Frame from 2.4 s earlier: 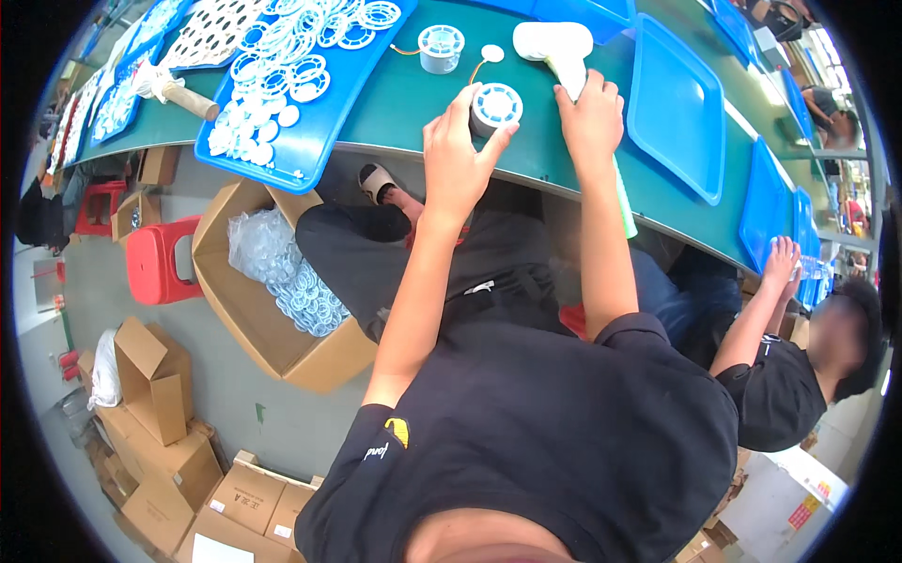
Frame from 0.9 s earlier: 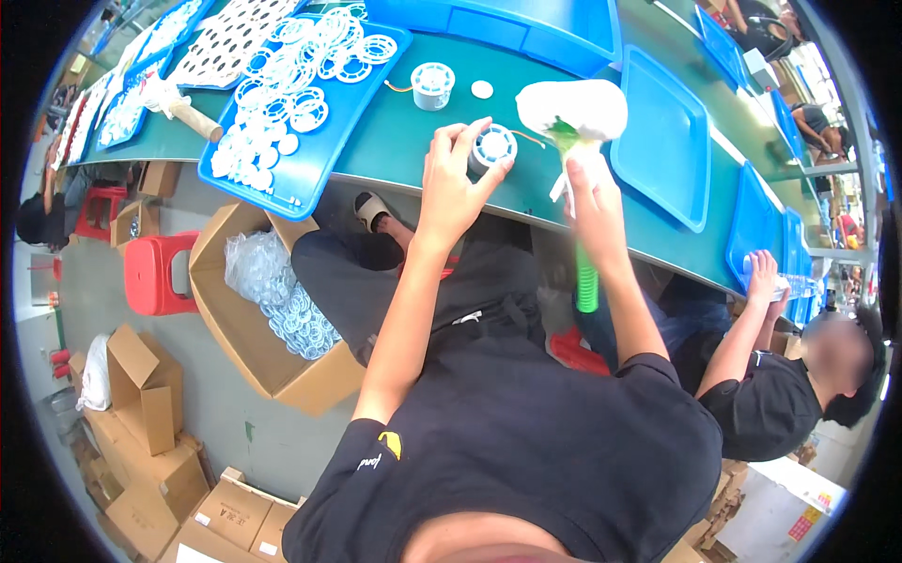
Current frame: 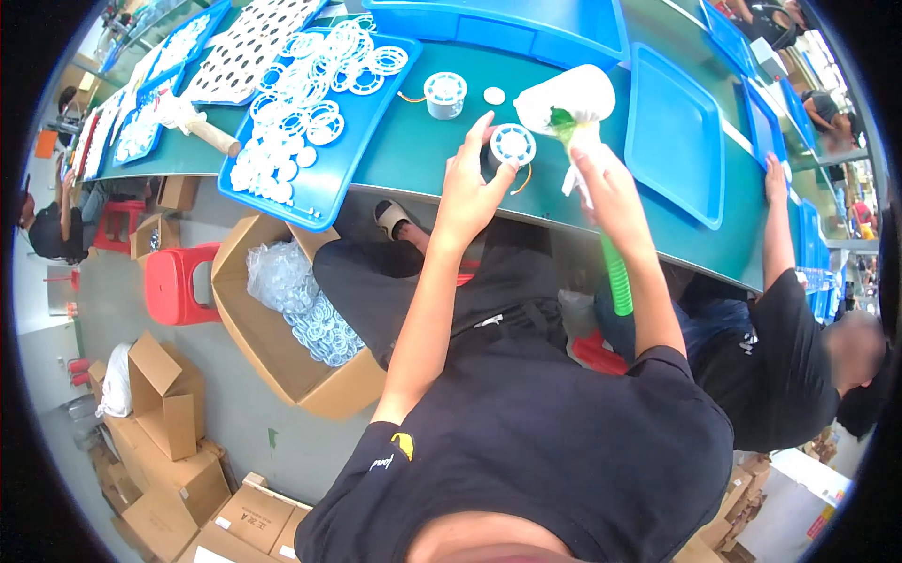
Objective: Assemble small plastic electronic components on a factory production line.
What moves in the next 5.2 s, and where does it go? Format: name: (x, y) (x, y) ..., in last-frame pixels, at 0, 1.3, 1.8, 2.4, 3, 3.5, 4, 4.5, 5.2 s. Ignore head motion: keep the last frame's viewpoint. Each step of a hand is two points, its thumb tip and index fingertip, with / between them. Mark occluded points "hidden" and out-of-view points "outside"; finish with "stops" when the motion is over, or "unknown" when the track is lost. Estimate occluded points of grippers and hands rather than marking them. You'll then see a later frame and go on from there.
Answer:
green-handled mallet with white wrapped head: (579, 135) (576, 109) (579, 122) stops
small cylindrical motor with wire: (512, 148) (506, 149) (490, 167) (690, 172) (694, 180) stops
small cylindrical motor with wire: (444, 94) (444, 94) (446, 90) (452, 93) (464, 106) (466, 100) (464, 100) (458, 103) hidden
small white plastic disc: (493, 96) (493, 96) (493, 96) (493, 96) (493, 96) (493, 96) (505, 90) (464, 95) hidden
left hand: (513, 162)/(491, 116) (480, 140)/(463, 111) (467, 115)/(429, 75) (467, 108)/(444, 80) (467, 122)/(457, 95) (470, 123)/(440, 99) (486, 116)/(439, 93) stops
right hand: (576, 151)/(573, 168) (576, 135)/(590, 119) (491, 193)/(492, 142) (674, 178)/(706, 170) (463, 126)/(467, 87) (496, 103)/(512, 80) (511, 82)/(510, 85) (472, 83)/(472, 85) (375, 63)/(390, 50)

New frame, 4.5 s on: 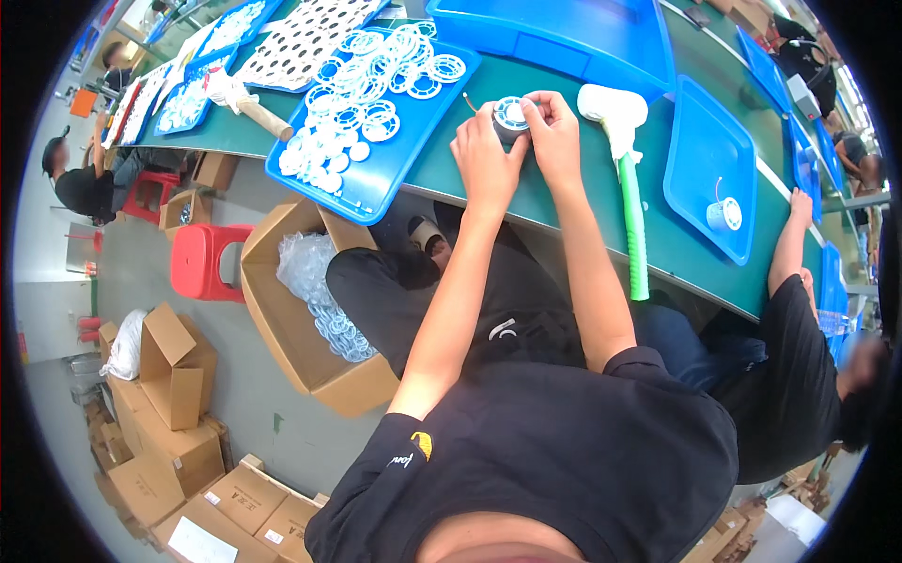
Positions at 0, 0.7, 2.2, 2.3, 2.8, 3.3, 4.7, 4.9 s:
green-handled mallet with white wrapped head: (622, 146) (622, 146) (622, 146) (622, 146) (622, 146) (622, 146) (622, 146) (617, 121)
light blue slotted plastic ring: hidden hidden (468, 35) (521, 52) (563, 138) (562, 137) (511, 124) (517, 126)
right hand: (525, 100)/(523, 102) (431, 70)/(445, 59) (469, 29)/(478, 38) (525, 47)/(532, 52) (551, 150)/(573, 119) (551, 146)/(580, 123) (541, 122)/(560, 98) (589, 126)/(615, 110)

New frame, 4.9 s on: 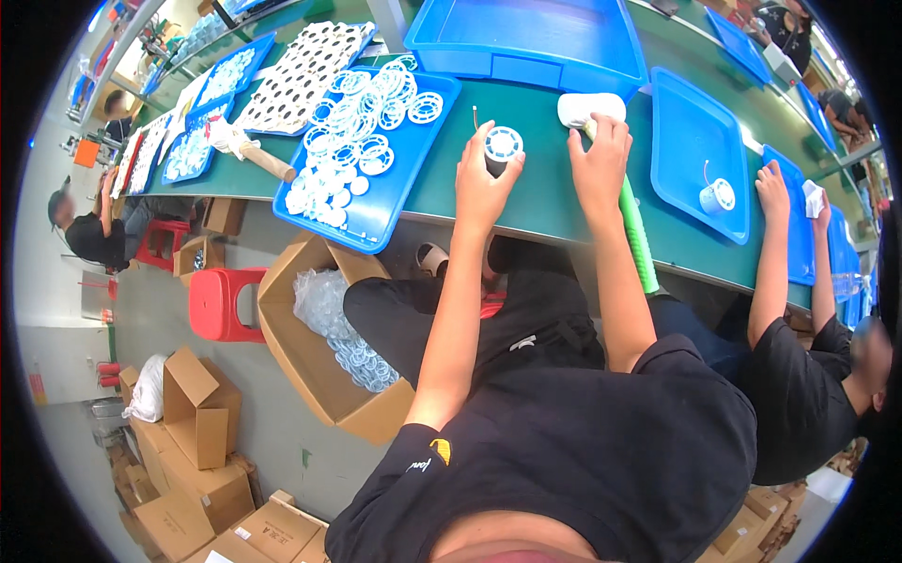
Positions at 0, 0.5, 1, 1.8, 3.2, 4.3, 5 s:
green-handled mallet with white wrapped head: (598, 124) (593, 128) (573, 118) (585, 107) (563, 138) (529, 113) (542, 133)
left hand: (521, 157)/(492, 125) (522, 156)/(493, 119) (523, 159)/(483, 117) (503, 151)/(491, 126) (492, 145)/(490, 129) (477, 137)/(473, 128) (550, 288)/(554, 274)
right hand: (572, 133)/(594, 114) (589, 142)/(611, 127) (571, 118)/(563, 121) (580, 112)/(574, 107) (564, 135)/(570, 119) (530, 125)/(530, 110) (534, 137)/(530, 142)

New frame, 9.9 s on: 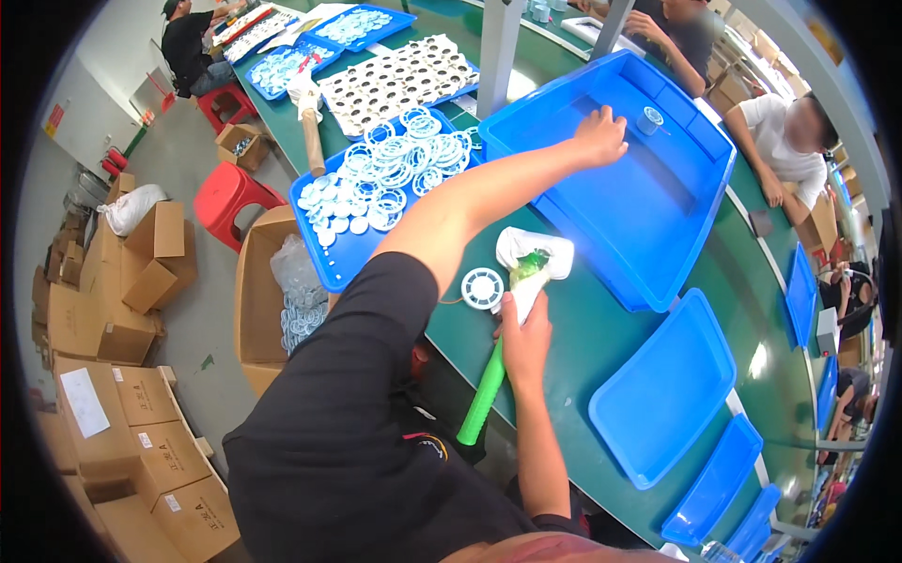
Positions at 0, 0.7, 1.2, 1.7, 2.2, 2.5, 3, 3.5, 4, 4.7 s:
green-handled mallet with white wrapped head: (523, 293) (556, 261) (527, 281) (532, 288) (502, 309) (499, 301) stops
small cylindrical motor with wire: (650, 120) (655, 128) (654, 154) (398, 253) (416, 281) (428, 277) (436, 301) (443, 325) (505, 315) (500, 318)
light blue slotted plastic ring: hidden hidden hidden hidden hidden hidden (378, 211) (544, 311) (530, 368) (530, 368)
left hand: (624, 150)/(620, 125) (655, 137)/(662, 119) (656, 165)/(663, 146) (436, 271)/(428, 225) (441, 300)/(427, 253) (442, 297)/(434, 247) (465, 308)/(457, 271) (463, 346)/(452, 300) (507, 340)/(512, 297) (504, 340)/(508, 294)
right hand: (508, 294)/(519, 290) (499, 307)/(524, 292) (514, 298)/(517, 294) (529, 299)/(532, 296) (514, 335)/(530, 322) (427, 302)/(433, 285) (394, 207)/(405, 195) (563, 313)/(572, 298) (497, 301)/(507, 285) (404, 232)/(418, 232)

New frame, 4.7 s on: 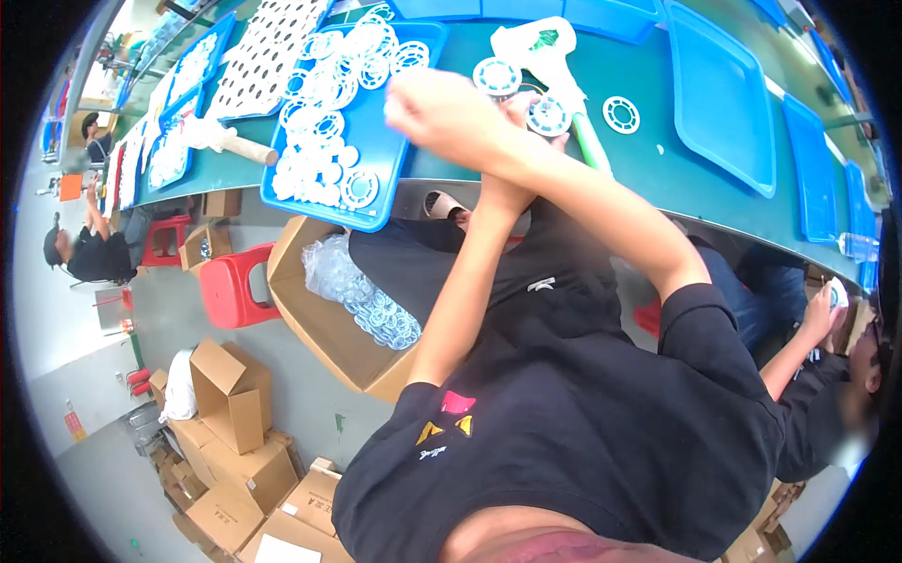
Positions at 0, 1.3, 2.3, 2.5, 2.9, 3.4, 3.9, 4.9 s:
green-handled mallet with white wrapped head: (555, 76) (555, 76) (555, 76) (555, 76) (558, 70) (614, 83) (623, 129) (662, 129)
small cylindrical motor with wire: (548, 117) (554, 124) (564, 125) (546, 124) (571, 128) (567, 122) (565, 125) (576, 123)
light blue slotted plastic ring: (620, 114) (631, 117) (563, 116) (542, 116) (562, 125) (558, 120) (555, 121) (568, 120)
small white plastic disc: (393, 107) (556, 119) (566, 119) (548, 118) (574, 123) (571, 117) (569, 119) (577, 118)
left hand: (566, 141)/(536, 93) (575, 147)/(543, 103) (575, 139)/(547, 104) (573, 140)/(538, 104) (593, 146)/(550, 103) (593, 142)/(552, 98) (589, 147)/(559, 101) (588, 142)/(570, 98)
right hand: (399, 108)/(411, 101) (617, 135)/(626, 109) (552, 132)/(567, 95) (546, 133)/(560, 96) (562, 86)/(580, 77) (630, 89)/(625, 92) (647, 131)/(632, 130) (678, 128)/(645, 136)

